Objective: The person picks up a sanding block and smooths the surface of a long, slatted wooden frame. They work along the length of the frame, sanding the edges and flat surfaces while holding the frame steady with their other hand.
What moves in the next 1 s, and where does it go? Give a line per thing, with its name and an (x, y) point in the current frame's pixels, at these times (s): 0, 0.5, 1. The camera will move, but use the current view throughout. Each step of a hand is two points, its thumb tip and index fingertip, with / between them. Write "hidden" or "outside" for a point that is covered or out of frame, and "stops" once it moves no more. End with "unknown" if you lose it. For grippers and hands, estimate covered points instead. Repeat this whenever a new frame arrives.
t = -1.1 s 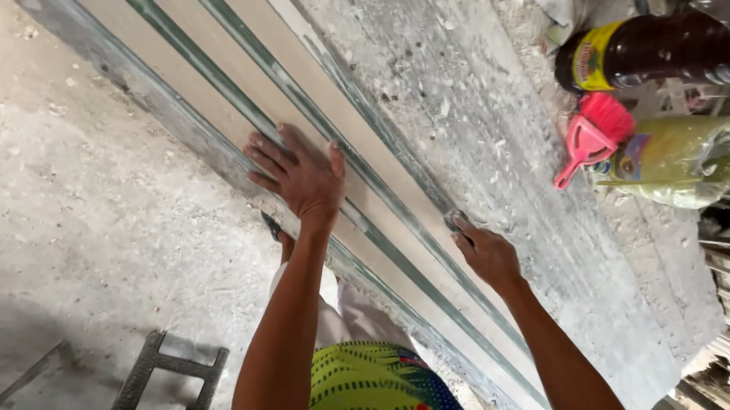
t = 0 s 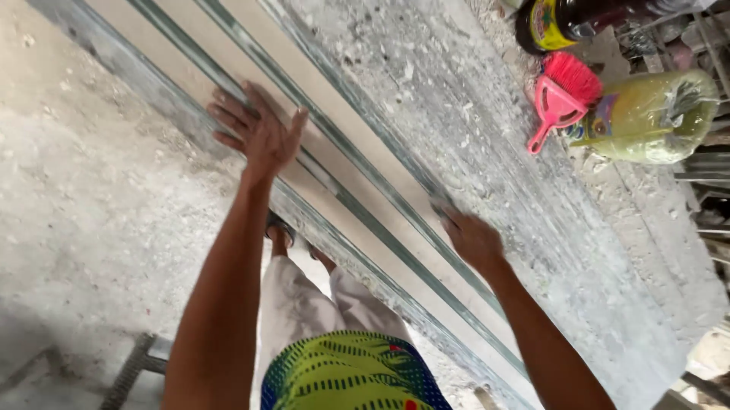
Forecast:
small dark sanding block: (443, 208) (452, 259) (394, 247)
left hand: (305, 113)/(240, 85) (301, 129)/(250, 90) (228, 318)/(217, 323)
right hand: (445, 225)/(445, 207) (444, 275)/(457, 246) (393, 257)/(399, 238)

